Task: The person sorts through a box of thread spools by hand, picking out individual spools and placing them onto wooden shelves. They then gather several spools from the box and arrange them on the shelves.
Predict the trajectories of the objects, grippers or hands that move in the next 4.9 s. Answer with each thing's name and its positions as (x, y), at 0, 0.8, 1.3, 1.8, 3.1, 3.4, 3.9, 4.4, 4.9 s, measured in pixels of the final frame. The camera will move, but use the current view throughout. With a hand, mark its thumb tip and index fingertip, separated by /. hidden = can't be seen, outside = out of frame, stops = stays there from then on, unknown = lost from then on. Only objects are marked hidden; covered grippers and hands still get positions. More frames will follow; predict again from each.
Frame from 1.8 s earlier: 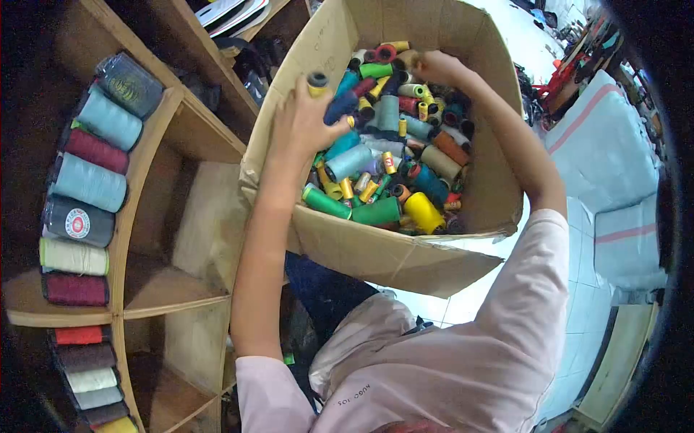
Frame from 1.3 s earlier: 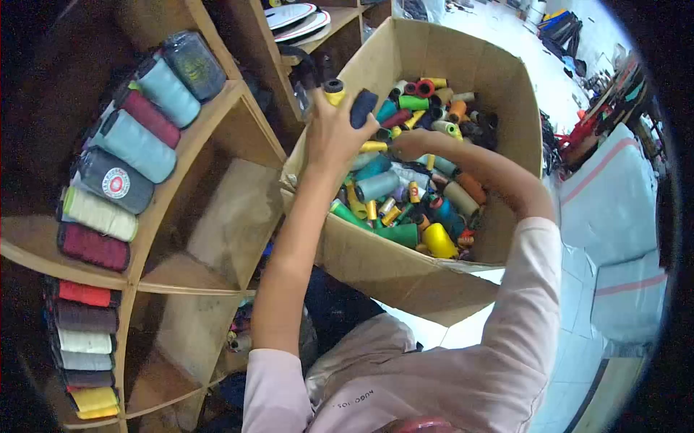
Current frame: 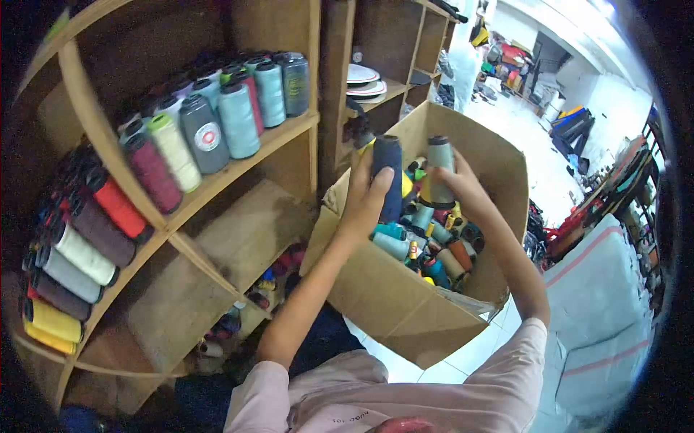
navy thread spool: (387, 179) (233, 359) (224, 366) (228, 368) hidden hidden (222, 366) (210, 369) (211, 371)
small golden yellow thread spool: (368, 152) hidden hidden (242, 351) (236, 348) (234, 347) (229, 345) (214, 349) (216, 350)
small yellow thread spool: (426, 189) (209, 349) (216, 358) (217, 363) (232, 343) (229, 343) (215, 351) (154, 301) (167, 242)
gray-green thread spool: (440, 170) (220, 352) (228, 354) (230, 355) (222, 356) (219, 355) (222, 352) (208, 356) (210, 357)
royal blue thread spool: hidden (159, 244) (159, 244) (159, 244) (222, 316) (425, 243) hidden hidden hidden
left hand: (388, 171)/(387, 151) (218, 355)/(228, 341) (213, 365)/(222, 344) (215, 367)/(226, 343) (211, 365)/(219, 343) (210, 363)/(218, 339) (211, 362)/(220, 344) (199, 366)/(204, 338) (198, 368)/(204, 339)
right hand: (431, 171)/(435, 150) (210, 356)/(221, 318) (226, 352)/(220, 330) (230, 352)/(225, 333) (227, 324)/(226, 291) (379, 275)/(426, 252) (237, 355)/(231, 330) (166, 306)/(159, 283) (167, 243)/(172, 233)

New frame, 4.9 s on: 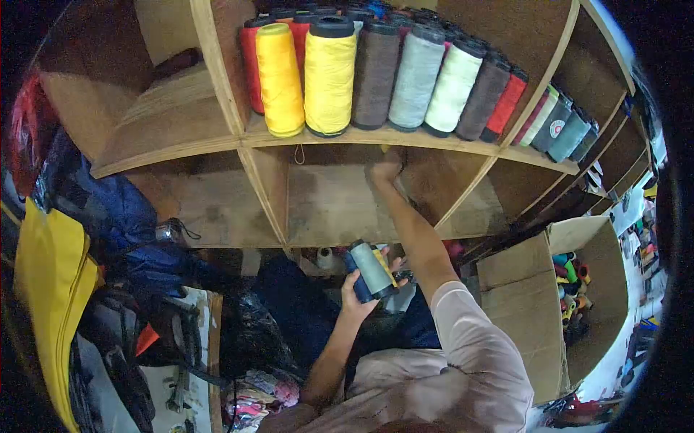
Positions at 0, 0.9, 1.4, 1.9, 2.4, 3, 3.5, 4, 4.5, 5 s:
small yellow thread spool: (385, 148) (393, 147) (399, 146) stops
gray-green thread spool: (371, 268) (375, 271) (369, 267) (379, 248) (381, 154) (388, 153) (383, 154) stops
left hand: (355, 270)/(375, 250) (355, 273)/(376, 255) (356, 270)/(372, 249) (357, 267)/(365, 260) (363, 266)/(369, 252) stops
right hand: (379, 149)/(389, 145) (380, 155)/(387, 156) (373, 175)/(375, 168) (378, 276)/(382, 260) (369, 160)/(384, 153) (380, 165)/(383, 163) (374, 165)/(378, 161) (370, 166)/(380, 150) (368, 169)/(377, 152) (370, 165)/(379, 144)

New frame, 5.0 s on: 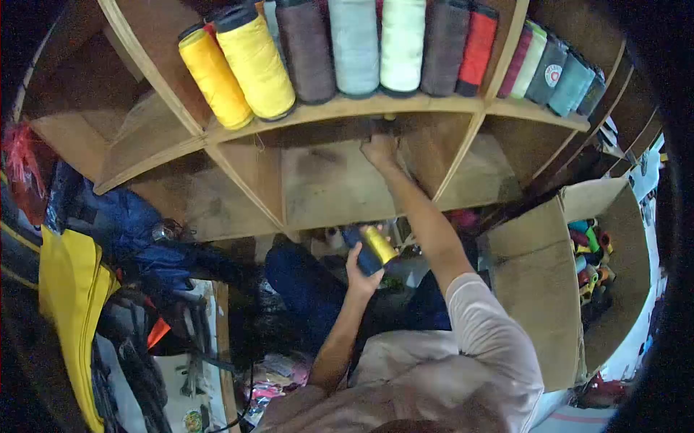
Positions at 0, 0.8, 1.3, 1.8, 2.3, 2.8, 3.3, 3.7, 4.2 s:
navy thread spool: (362, 250) (330, 270) (331, 263) (342, 252) (350, 245) (349, 245) (350, 246) (349, 250) (337, 247)
small golden yellow thread spool: (378, 245) (360, 251) (369, 141) (362, 119) (361, 121) (360, 120) stops
left hand: (358, 242)/(365, 226) (343, 252)/(354, 229) (336, 251)/(343, 230) (343, 249)/(350, 229) (347, 244)/(355, 227) (346, 245)/(353, 228) (345, 245)/(352, 228) (337, 242)/(350, 228) (329, 240)/(347, 219)
right hand: (365, 138)/(372, 116) (376, 264)/(377, 242) (361, 155)/(379, 138) (353, 127)/(374, 108) (355, 139)/(363, 121) (348, 134)/(356, 118) (350, 134)/(358, 121) (345, 146)/(344, 139) (364, 258)/(368, 251)

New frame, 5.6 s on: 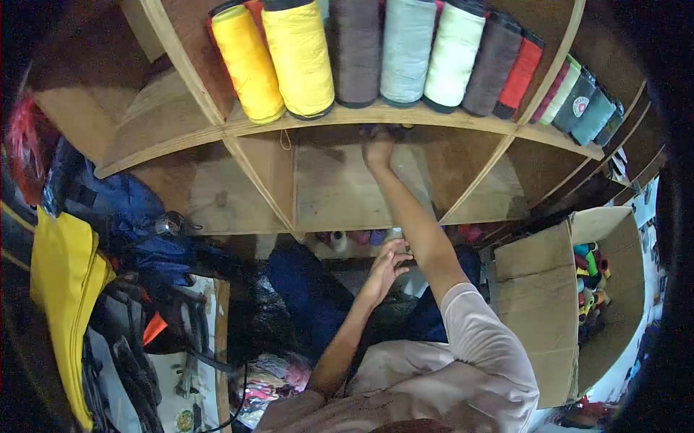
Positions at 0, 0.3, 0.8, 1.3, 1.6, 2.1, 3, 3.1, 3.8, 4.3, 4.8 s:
maroon thread spool: hidden hidden hidden hidden hidden hidden (592, 259) (592, 259) (592, 259) (595, 257) (627, 236)
left hand: (391, 251)/(402, 239) (399, 258)/(406, 242) (401, 261)/(409, 246) (400, 261)/(409, 247) (398, 261)/(408, 247) (385, 267)/(397, 253) (493, 296)/(498, 293) (519, 297)/(524, 293) (570, 273)/(570, 271) (585, 251)/(579, 239) (603, 243)/(592, 239)
right hand: (362, 130)/(375, 123) (361, 136)/(366, 129) (350, 138)/(361, 125) (354, 139)/(359, 128) (354, 156)/(355, 141) outside unknown

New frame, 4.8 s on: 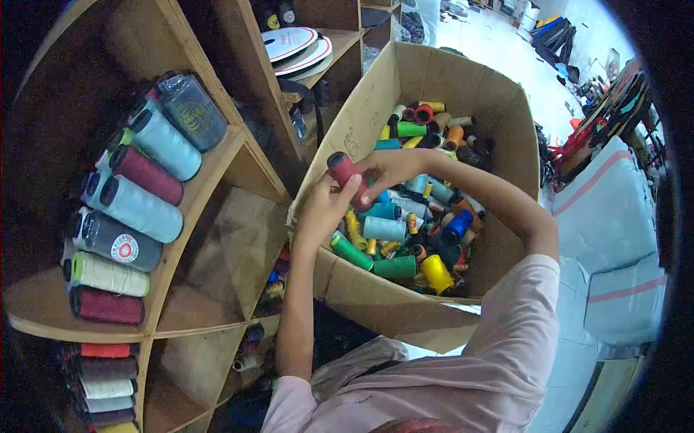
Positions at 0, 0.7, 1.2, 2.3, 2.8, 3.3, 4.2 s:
maroon thread spool: (348, 179) (320, 199) (310, 205) (314, 183) (314, 194) (304, 197) (314, 198)
green thread spool with black core: hidden hidden (367, 126) (322, 149) (333, 161) (330, 159) (325, 156)
left hand: (357, 178)/(349, 178) (341, 178)/(340, 178) (338, 171)/(342, 166) (287, 156)/(316, 139) (286, 162)/(323, 151) (284, 159)/(307, 147) (276, 161)/(313, 142)
right hand: (364, 203)/(348, 191) (368, 163)/(374, 156) (392, 131)/(394, 125) (392, 166)/(404, 160) (387, 135)/(396, 145) (322, 185)/(330, 145) (380, 157)/(379, 153)

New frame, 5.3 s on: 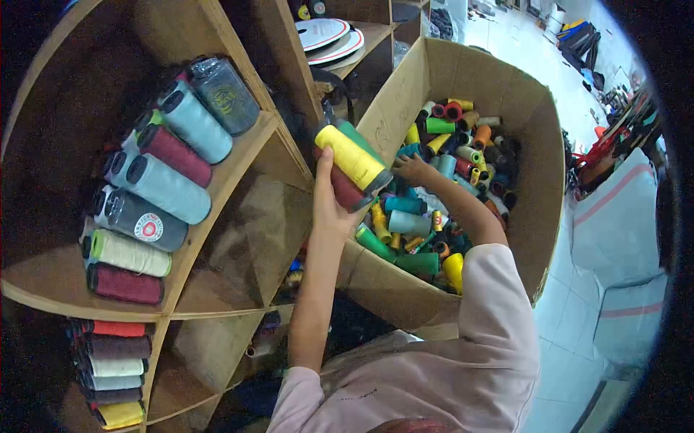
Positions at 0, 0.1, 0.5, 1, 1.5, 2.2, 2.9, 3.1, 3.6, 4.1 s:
maroon thread spool: (346, 189) (346, 192) (332, 192) (343, 210) (359, 231) (355, 248) (352, 265) (347, 272) (310, 283) hidden
green thread spool with black core: (361, 145) (363, 145) (349, 145) (358, 163) (362, 178) (366, 201) (347, 212) (342, 220) (303, 243) (284, 251)
large yellow thread spool with black core: (352, 159) (354, 161) (336, 161) (346, 177) (359, 200) (346, 216) (317, 230) (310, 237) (274, 268) (266, 276)
dark green thread spool with red core: hidden hidden (409, 144) (377, 152) (383, 174) (385, 184) (376, 196) (370, 207) (332, 225) (310, 231)
slim turquoise thread spool: hidden hidden (411, 191) (411, 191) (411, 191) (411, 191) (411, 191) (411, 191) (404, 181) (400, 151)
left hand: (317, 147)/(353, 136) (317, 148)/(355, 137) (299, 152)/(337, 130) (313, 166)/(352, 147) (324, 192)/(356, 170) (310, 208)/(354, 172) (284, 226)/(329, 180) (284, 230)/(337, 186) (273, 256)/(300, 219) (229, 286)/(265, 231)
right hand: (404, 180)/(386, 171) (407, 181)/(394, 169) (415, 162)/(425, 140) (387, 153)/(393, 147) (396, 183)/(411, 173) (418, 167)/(409, 165) (413, 148)/(420, 148) (415, 156)/(421, 152) (398, 190)/(409, 192) (399, 165)/(410, 151)

